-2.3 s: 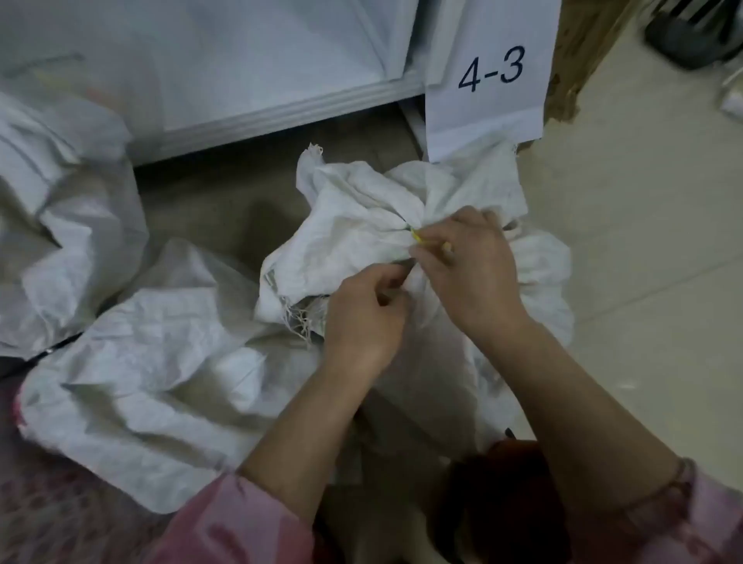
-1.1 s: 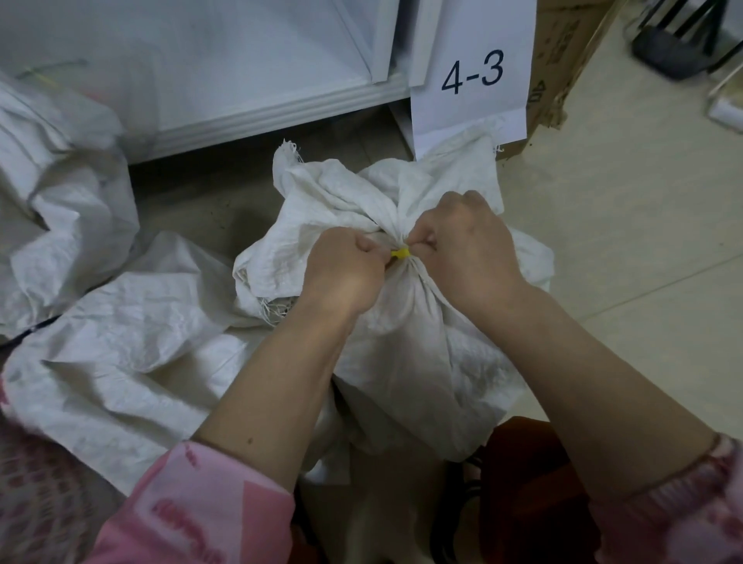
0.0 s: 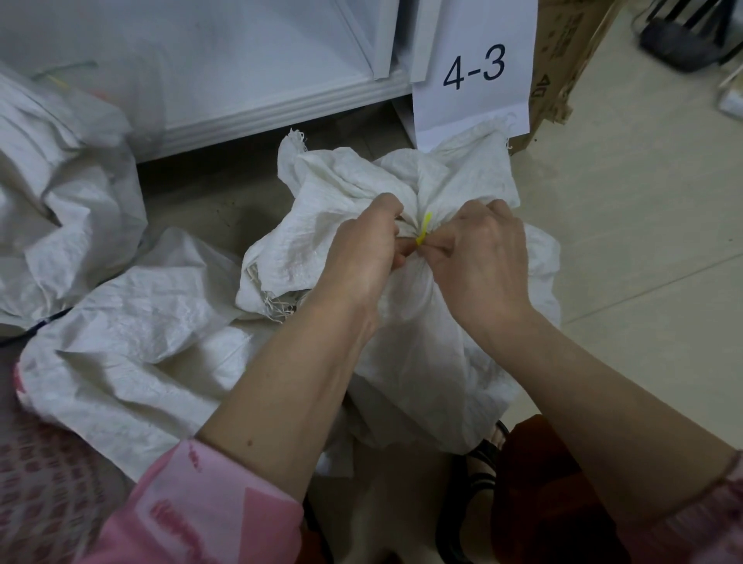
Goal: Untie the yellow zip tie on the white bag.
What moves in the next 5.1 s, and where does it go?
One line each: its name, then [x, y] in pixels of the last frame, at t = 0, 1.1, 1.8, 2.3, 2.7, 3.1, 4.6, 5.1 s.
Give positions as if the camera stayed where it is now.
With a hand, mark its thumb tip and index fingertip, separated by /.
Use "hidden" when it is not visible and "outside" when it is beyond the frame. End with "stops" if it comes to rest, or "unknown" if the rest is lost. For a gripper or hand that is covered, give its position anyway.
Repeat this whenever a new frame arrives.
yellow zip tie: [423, 230] [450, 212] [465, 210] [458, 233] [460, 216] [460, 220] [441, 212] [461, 205]
white woven bag: [409, 297] [417, 299] [420, 300] [436, 314] [439, 304] [442, 303] [437, 309] [438, 309]
left hand: [401, 207]/[411, 233] [422, 217]/[438, 227] [438, 226]/[437, 223] [437, 232]/[444, 228] [440, 225]/[446, 217] [458, 223]/[447, 211] [426, 230]/[429, 227] [436, 224]/[429, 222]
right hand: [430, 239]/[434, 259] [441, 230]/[441, 255] [450, 233]/[468, 254] [475, 228]/[465, 228] [465, 228]/[457, 222] [458, 214]/[450, 220] [443, 223]/[437, 236] [451, 221]/[445, 237]

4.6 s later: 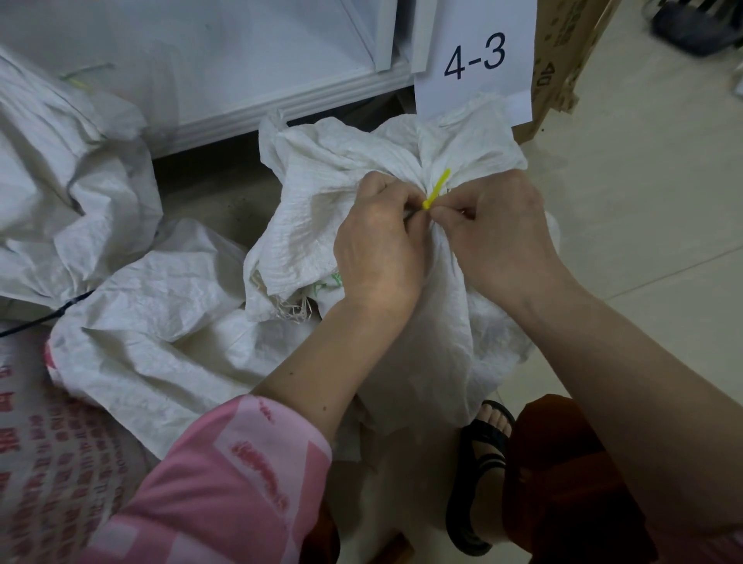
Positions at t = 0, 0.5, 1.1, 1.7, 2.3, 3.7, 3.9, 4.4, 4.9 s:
yellow zip tie: [435, 192] [453, 184] [453, 183] [445, 181] [448, 182] [442, 187] [433, 199] [420, 205] [421, 189]
left hand: [421, 210]/[424, 206] [430, 203]/[423, 201] [422, 200]/[430, 192] [424, 206]/[429, 199] [431, 202]/[435, 195] [427, 206]/[425, 207] [433, 202]/[429, 209] [436, 197]/[432, 201] [424, 190]/[423, 188]
right hand: [437, 202]/[431, 215] [444, 200]/[439, 215] [437, 195]/[437, 212] [444, 199]/[439, 213] [446, 209]/[443, 217] [448, 209]/[450, 219] [450, 206]/[452, 216] [452, 202]/[453, 210] [432, 183]/[420, 187]

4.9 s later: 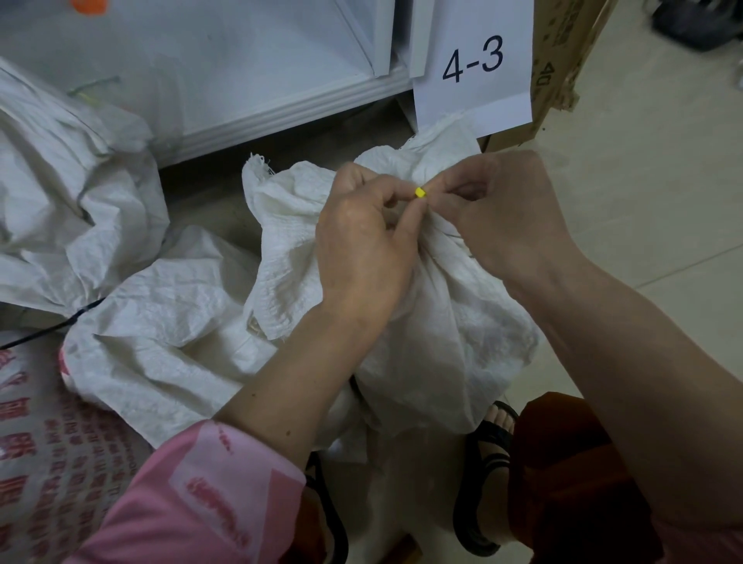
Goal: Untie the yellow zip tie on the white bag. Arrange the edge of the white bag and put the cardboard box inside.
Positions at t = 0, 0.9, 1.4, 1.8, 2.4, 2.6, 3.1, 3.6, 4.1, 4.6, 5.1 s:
yellow zip tie: [419, 193] [182, 266] outside outside hidden hidden hidden hidden hidden hidden hidden
white woven bag: [427, 291] [427, 291] [427, 291] [427, 291] [427, 291] [426, 296] [420, 293] [403, 269] [402, 258] [394, 260] [408, 258]
left hand: [422, 194]/[421, 192] [74, 233]/[71, 242] outside outside [78, 198]/[91, 184] [217, 232]/[228, 229] [299, 230]/[297, 240] [169, 144]/[143, 168] outside unknown
right hand: [430, 188]/[418, 192] [295, 281]/[297, 300] outside outside [134, 101]/[121, 94] [281, 167]/[270, 158] [370, 201]/[369, 183] [319, 84]/[323, 88] unknown

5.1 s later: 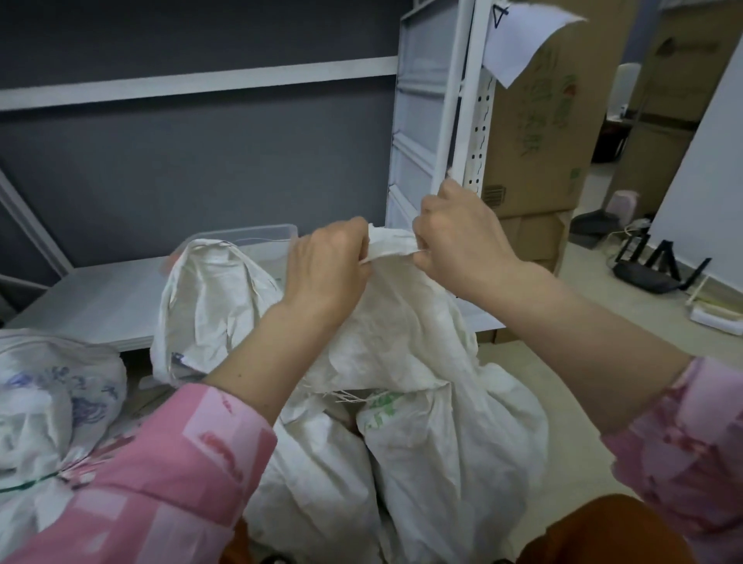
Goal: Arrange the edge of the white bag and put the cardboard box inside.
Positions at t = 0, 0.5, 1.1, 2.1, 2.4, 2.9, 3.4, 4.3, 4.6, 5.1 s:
white woven bag: [430, 401] [440, 411] [428, 378] [433, 403] [428, 405] [433, 412] [435, 410] [438, 404] [430, 398] [432, 399]
left hand: [352, 254]/[358, 251] [395, 315]/[393, 315] [328, 244]/[331, 245] [344, 255]/[357, 256] [397, 223]/[379, 237] [376, 270]/[389, 268] [379, 276]/[370, 262] [393, 286]/[400, 279] [431, 293]/[406, 278] [421, 291]/[415, 278]
right hand: [428, 246]/[435, 247] [422, 251]/[426, 239] [431, 197]/[442, 200] [422, 246]/[435, 243] [444, 234]/[441, 253] [418, 292]/[424, 280] [444, 260]/[437, 270] [460, 288]/[457, 284] [465, 272]/[457, 282] [432, 272]/[465, 274]

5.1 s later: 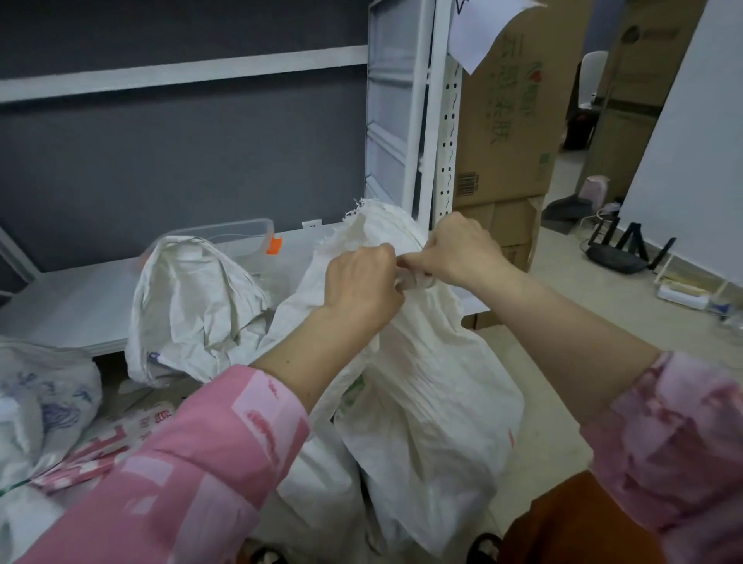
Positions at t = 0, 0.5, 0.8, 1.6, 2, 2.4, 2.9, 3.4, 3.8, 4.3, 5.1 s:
white woven bag: [412, 384] [398, 377] [402, 385] [414, 399] [399, 401] [420, 404] [431, 403] [431, 410] [429, 417] [427, 426] [433, 431]
left hand: [389, 276]/[384, 264] [404, 256]/[403, 253] [421, 248]/[432, 201] [454, 243]/[439, 244] [429, 290]/[451, 252] [441, 272]/[436, 286] [462, 285]/[436, 268] [414, 288]/[416, 287] [428, 298]/[422, 296] [401, 301]/[397, 299] [397, 310]/[393, 313]
right hand: [399, 258]/[432, 258] [437, 257]/[439, 253] [457, 267]/[453, 262] [469, 253]/[492, 251] [490, 284]/[480, 281] [513, 295]/[500, 300] [479, 278]/[477, 288] [439, 283]/[440, 280] [463, 275]/[452, 278] [449, 321]/[436, 313] [454, 272]/[439, 266]

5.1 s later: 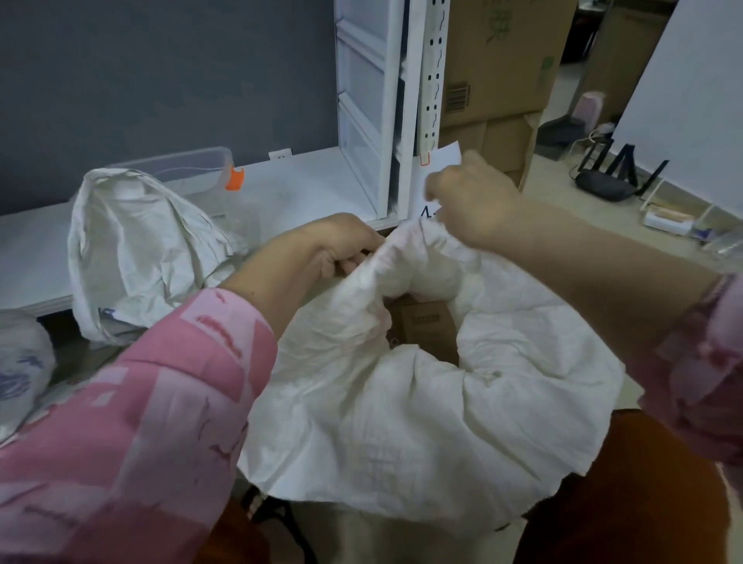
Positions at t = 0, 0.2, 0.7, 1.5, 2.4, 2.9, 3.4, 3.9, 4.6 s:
white woven bag: [424, 381] [422, 392] [426, 389] [437, 403] [460, 404] [426, 349] [413, 358] [425, 362] [423, 350]
left hand: [381, 250]/[376, 254] [374, 255]/[365, 248] [359, 245]/[362, 262] [359, 248]/[352, 251] [376, 274]/[343, 292] [269, 240]/[264, 240] [302, 248]/[302, 242] [349, 260]/[360, 254] [339, 246]/[337, 239]
right hand: [448, 201]/[429, 195] [412, 225]/[400, 233] [420, 219]/[406, 231] [384, 235]/[379, 238] [376, 240]/[376, 255] [433, 286]/[425, 283] [392, 244]/[377, 239] [383, 238]/[389, 252] [370, 291]/[402, 265]

